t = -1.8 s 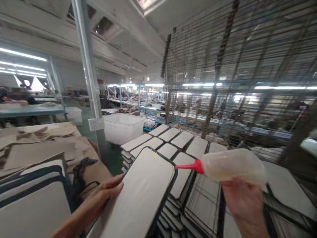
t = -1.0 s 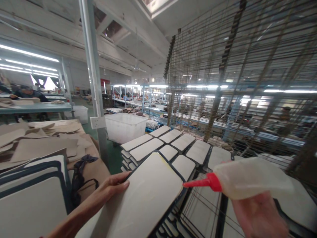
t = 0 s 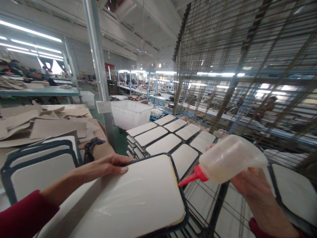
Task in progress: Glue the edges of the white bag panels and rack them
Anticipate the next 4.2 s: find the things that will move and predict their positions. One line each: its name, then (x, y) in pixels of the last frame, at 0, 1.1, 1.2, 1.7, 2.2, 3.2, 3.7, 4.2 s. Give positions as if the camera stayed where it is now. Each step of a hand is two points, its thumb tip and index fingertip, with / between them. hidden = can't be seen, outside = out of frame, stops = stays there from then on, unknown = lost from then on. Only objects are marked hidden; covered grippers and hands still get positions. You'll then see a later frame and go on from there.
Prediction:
glue bottle with red nozzle: (228, 160) (192, 172) (191, 171) (184, 168) (180, 166) (203, 175) (220, 179) (205, 173)
white bag panel with dark trim: (126, 204) (151, 177) (151, 178) (147, 176) (146, 175) (147, 176) (161, 184) (169, 185)
left hand: (132, 171)/(143, 167) (137, 178)/(136, 168) (136, 181)/(136, 170) (134, 181)/(135, 172) (133, 182)/(135, 172) (137, 160)/(137, 155) (150, 164)/(148, 162) (163, 164)/(160, 163)
right hand: (237, 166)/(231, 143) (202, 171)/(193, 169) (200, 172)/(191, 169) (192, 168)/(184, 166) (188, 165)/(180, 164) (213, 175)/(208, 169) (229, 180)/(225, 174) (211, 171)/(208, 168)

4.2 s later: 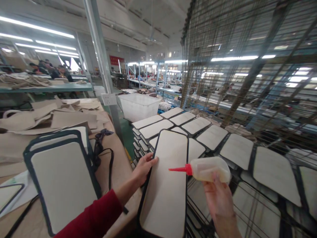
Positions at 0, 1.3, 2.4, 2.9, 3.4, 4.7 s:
glue bottle with red nozzle: (207, 170) (187, 150) outside (255, 198) (198, 164) (215, 168)
white bag panel with dark trim: (166, 178) (162, 157) (201, 176) (151, 135) (151, 140) (176, 173)
left hand: (161, 158)/(159, 156) (160, 141)/(160, 142) (187, 157)/(187, 155) (143, 136)/(141, 135) (144, 137)/(141, 138) (172, 153)/(172, 156)
right hand: (215, 169)/(212, 166) (186, 153)/(197, 148) outside (269, 202)/(260, 194) (209, 165)/(198, 160) (222, 166)/(222, 167)

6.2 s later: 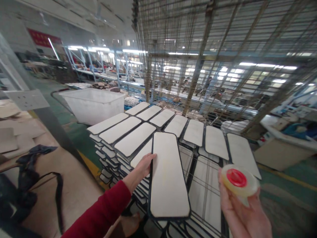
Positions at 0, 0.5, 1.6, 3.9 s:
glue bottle with red nozzle: (240, 181) (277, 198) (271, 195) (125, 167)
white bag panel with dark trim: (167, 172) (193, 178) (194, 175) hidden
left hand: (159, 155)/(158, 155) (171, 159)/(171, 159) (172, 155)/(174, 154) outside
right hand: (251, 187)/(231, 174) (298, 205)/(268, 189) (288, 199)/(266, 187) (130, 162)/(122, 163)

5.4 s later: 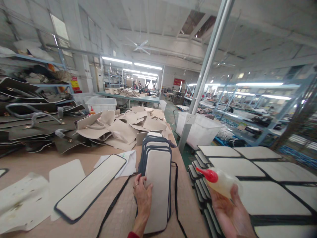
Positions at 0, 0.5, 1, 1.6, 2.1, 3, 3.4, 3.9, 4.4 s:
glue bottle with red nozzle: (223, 182) (237, 193) (297, 215) outside outside hidden outside outside hidden
white bag panel with dark trim: (157, 188) (162, 199) (181, 220) outside outside (202, 217) (240, 215) (252, 237) outside
left hand: (148, 183)/(146, 179) (154, 184)/(151, 183) (179, 196)/(186, 184) (221, 237)/outside outside (214, 197)/(230, 194) (221, 213)/(239, 201) (233, 230)/(243, 213) (238, 224)/(231, 207)
right hand: (233, 183)/(223, 175) (251, 191)/(239, 186) outside/(301, 206) outside outside unknown

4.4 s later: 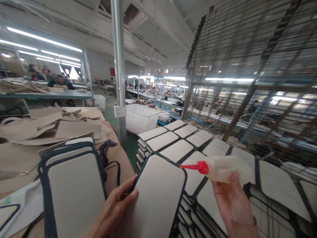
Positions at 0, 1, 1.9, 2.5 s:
glue bottle with red nozzle: (225, 170) (208, 151) (214, 163) (226, 183)
white bag panel with dark trim: (151, 204) (135, 231) (128, 235) (125, 213)
left hand: (140, 188)/(143, 176) (130, 207)/(146, 187) (124, 204)/(142, 184) (125, 181)/(133, 167)
right hand: (233, 169)/(229, 160) (216, 152)/(210, 144) (222, 166)/(213, 147) (234, 175)/(220, 165)

